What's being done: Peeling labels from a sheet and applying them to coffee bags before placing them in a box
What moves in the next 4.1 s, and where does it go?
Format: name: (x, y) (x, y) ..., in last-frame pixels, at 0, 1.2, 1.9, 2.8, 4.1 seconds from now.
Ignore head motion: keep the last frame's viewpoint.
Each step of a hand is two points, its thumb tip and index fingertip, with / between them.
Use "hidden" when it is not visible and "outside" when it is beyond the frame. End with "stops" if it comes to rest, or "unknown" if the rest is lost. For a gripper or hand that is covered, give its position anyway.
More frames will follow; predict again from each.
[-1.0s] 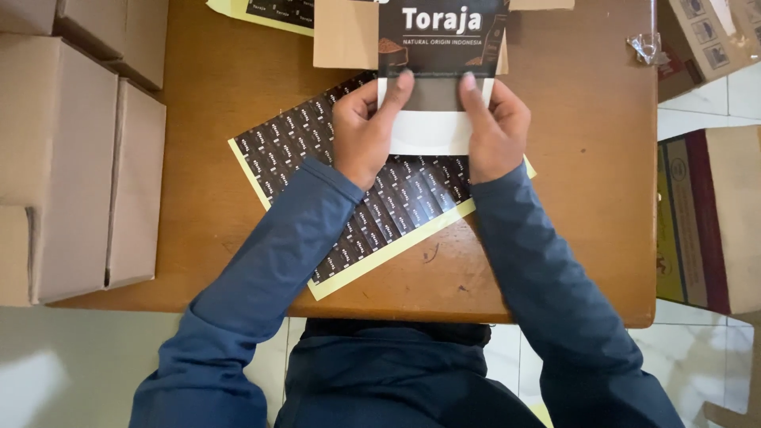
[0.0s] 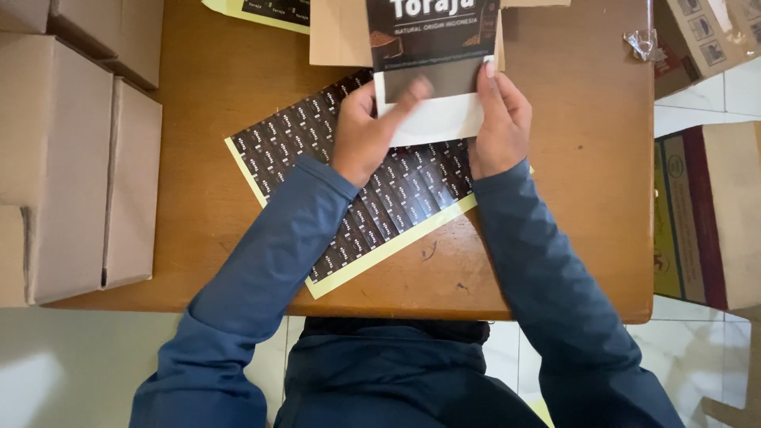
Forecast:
Toraja coffee bag: (433, 50) (429, 43) (428, 34) (431, 30) (437, 82)
left hand: (422, 91)/(421, 87) (429, 104)/(420, 88) (434, 103)/(424, 94) (419, 97)/(420, 88) (408, 85)/(418, 81)
right hand: (487, 67)/(465, 80) (486, 75)/(456, 94) (472, 78)/(455, 86) (460, 88)/(449, 78) (458, 87)/(462, 82)

